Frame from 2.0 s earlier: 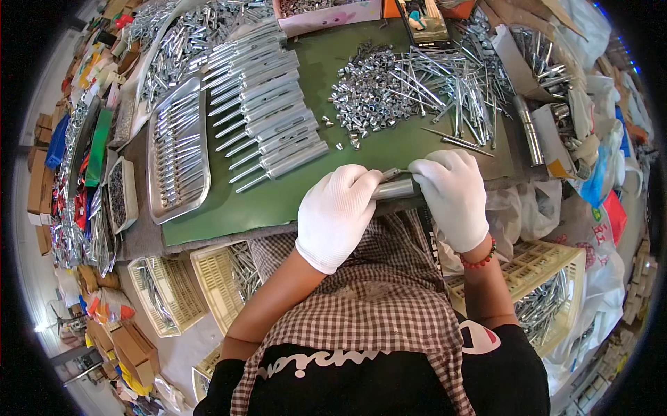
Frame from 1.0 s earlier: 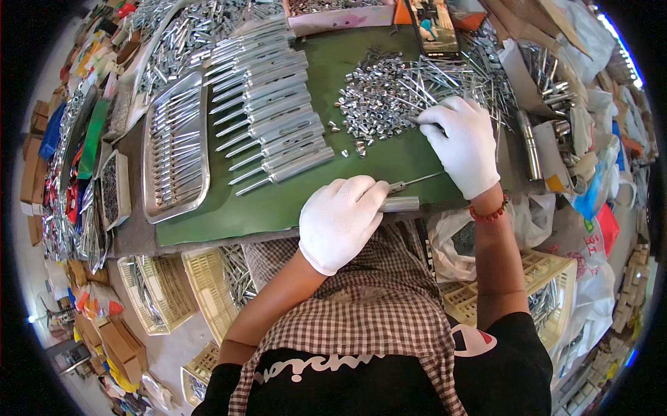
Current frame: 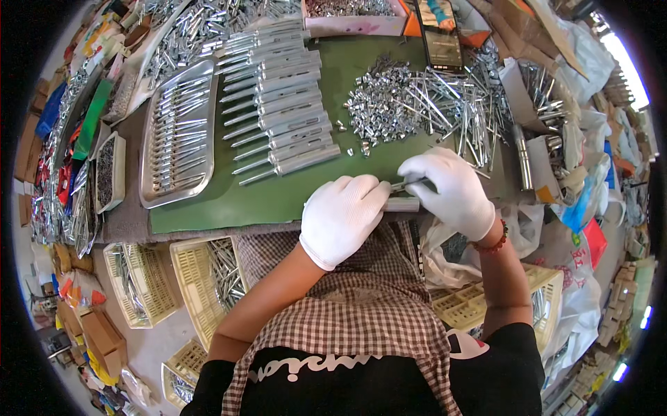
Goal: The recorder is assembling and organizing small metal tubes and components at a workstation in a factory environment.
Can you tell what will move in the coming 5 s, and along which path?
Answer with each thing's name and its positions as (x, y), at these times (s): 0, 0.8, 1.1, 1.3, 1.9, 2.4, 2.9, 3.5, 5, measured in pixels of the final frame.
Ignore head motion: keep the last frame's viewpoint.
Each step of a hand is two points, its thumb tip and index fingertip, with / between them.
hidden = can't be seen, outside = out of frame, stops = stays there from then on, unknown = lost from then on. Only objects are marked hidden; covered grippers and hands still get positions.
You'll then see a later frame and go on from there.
silver metal tube with narrow tip: (398, 205) (394, 203) (394, 200) (394, 202) (395, 206) (371, 202) (359, 206) (354, 226) (290, 89)
thin metal rod with cylindrical end: (399, 186) (385, 187) (393, 185) (398, 184) (393, 188) (420, 175) (465, 152) (390, 204) (326, 79)
left hand: (377, 205)/(384, 190) (368, 204)/(381, 189) (368, 204)/(379, 189) (370, 204)/(381, 189) (370, 206)/(384, 189) (370, 217)/(369, 183) (364, 224)/(368, 196) (360, 242)/(365, 213) (315, 201)/(315, 182)
right hand: (416, 182)/(408, 174) (413, 192)/(404, 187) (413, 191)/(398, 179) (418, 185)/(403, 164) (405, 187)/(403, 180) (404, 194)/(394, 182) (485, 151)/(490, 104) (385, 213)/(377, 195) (332, 86)/(332, 81)

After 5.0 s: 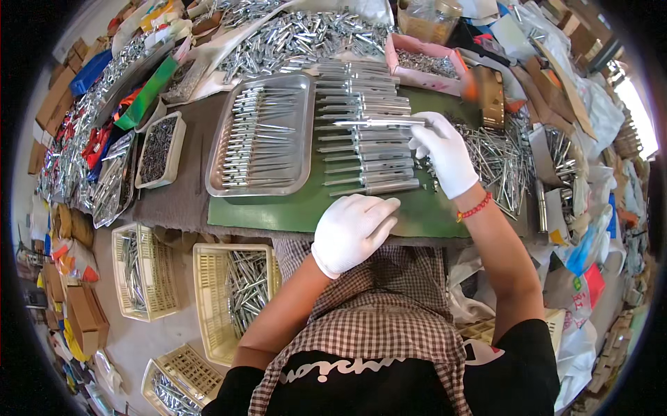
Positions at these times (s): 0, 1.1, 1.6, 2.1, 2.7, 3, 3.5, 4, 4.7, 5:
silver metal tube with narrow tip: (377, 123) (368, 86) (356, 83) (370, 81) hidden hidden hidden hidden hidden hidden
left hand: (392, 221)/(395, 205) (338, 91)/(338, 87) (325, 79)/(326, 79) (354, 87)/(355, 80) (377, 185)/(396, 168) (357, 159)/(374, 142) (410, 267)/(429, 262) (423, 315)/(434, 304) (415, 309)/(426, 299) (442, 315)/(458, 301)
right hand: (415, 129)/(411, 125) (396, 104)/(401, 89) (389, 92)/(397, 83) (379, 86)/(390, 73) (541, 217)/(541, 195) (542, 343)/(545, 340) (478, 334)/(490, 338) (494, 336)/(506, 335) (520, 336)/(519, 333) (554, 330)/(556, 319)

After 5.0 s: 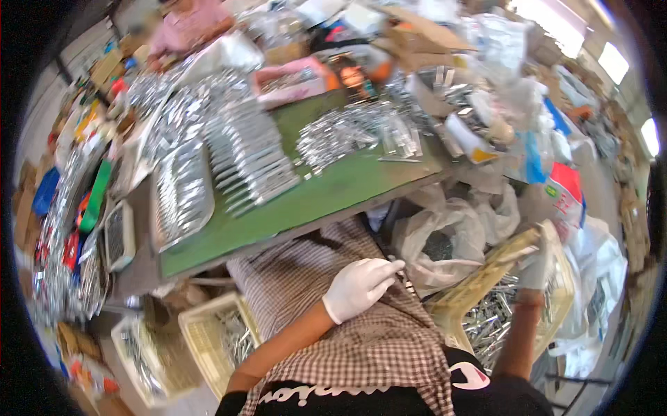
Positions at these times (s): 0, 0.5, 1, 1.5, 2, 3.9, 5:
bunch of silver metal tubes: hidden (443, 249) (365, 271) (385, 283) (393, 285) (374, 280) (370, 282)
left hand: (390, 284)/(398, 264) (367, 251)/(373, 251) (365, 255)/(376, 249) (390, 279)/(399, 273) (398, 279)/(409, 275) (375, 268)/(382, 261) (375, 268)/(384, 262)
right hand: (537, 239)/(533, 228) (456, 221)/(435, 219) (470, 280)/(475, 273) (452, 319)/(461, 312) (471, 329)/(469, 320) (498, 295)/(500, 295) (539, 254)/(536, 248)

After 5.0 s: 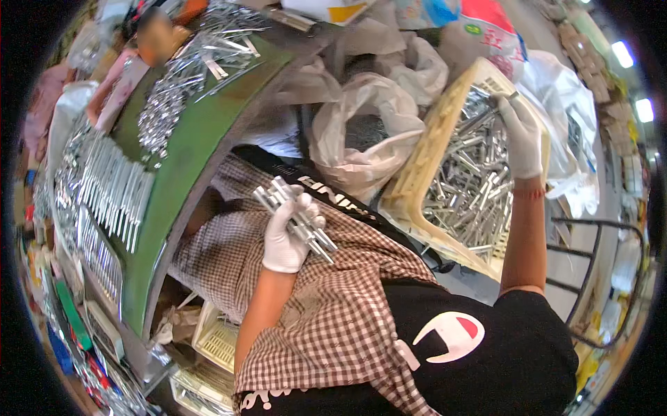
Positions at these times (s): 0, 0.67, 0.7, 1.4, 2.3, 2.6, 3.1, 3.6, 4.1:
bunch of silver metal tubes: (295, 218) (279, 218) (280, 215) (305, 215) (301, 218) (304, 216) (301, 213) stops
left hand: (290, 202)/(300, 188) (259, 202)/(272, 181) (262, 201)/(275, 182) (296, 203)/(307, 181) (292, 204)/(301, 183) (295, 204)/(305, 181) (293, 203)/(305, 184) (289, 205)/(301, 182) (283, 203)/(299, 184)
right hand: (498, 106)/(491, 98) (330, 245)/(318, 243) (331, 244)/(320, 242) (467, 167)/(465, 157) (475, 128)/(478, 131) (464, 118)/(465, 109) (460, 110)/(457, 110) (483, 101)/(483, 102) (310, 203)/(296, 166)

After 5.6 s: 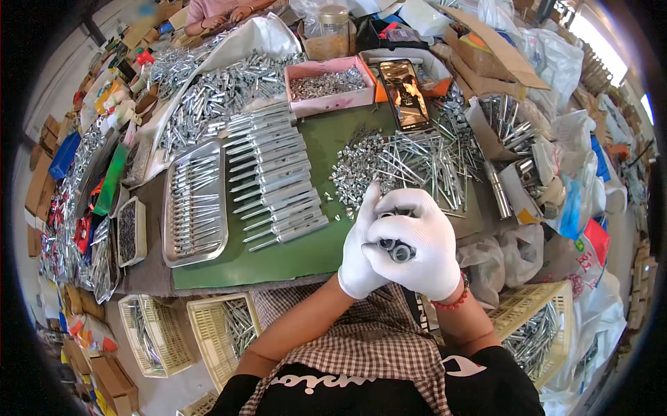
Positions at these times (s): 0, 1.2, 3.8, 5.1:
bunch of silver metal tubes: (396, 246) (198, 283) (234, 278) (223, 277)
thin metal rod with cylindrical end: hidden hidden (197, 183) (174, 197)
left hand: (404, 231)/(367, 187) (233, 276)/(224, 267) (212, 265)/(213, 269) (230, 275)/(222, 262)
right hand: (371, 250)/(372, 235) (549, 153)/(556, 148) (195, 191)/(197, 185) (174, 207)/(163, 174)

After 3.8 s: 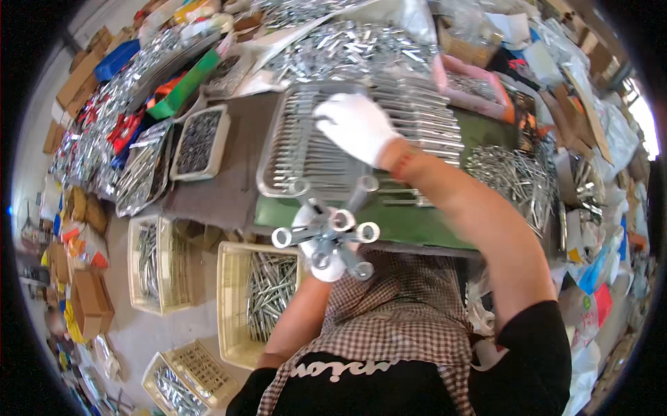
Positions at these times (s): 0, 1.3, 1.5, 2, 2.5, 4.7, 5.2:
bunch of silver metal tubes: (326, 231) (324, 226) (295, 230) (293, 233) (297, 228) (313, 221) (287, 223)
thin metal rod with cylindrical end: (325, 118) (400, 115) (354, 143) (350, 164) (424, 132) hidden hidden
left hand: (300, 210)/(308, 215) (337, 225)/(326, 209) (282, 221)/(289, 215) (296, 215)/(290, 216) (294, 219)/(288, 218) (331, 222)/(323, 214) (315, 219)/(306, 206)
right hand: (322, 124)/(321, 120) (399, 124)/(390, 84) (359, 159)/(350, 131) (352, 189)/(339, 159) (416, 152)/(409, 133) (374, 89)/(370, 84) (301, 101)/(300, 102)

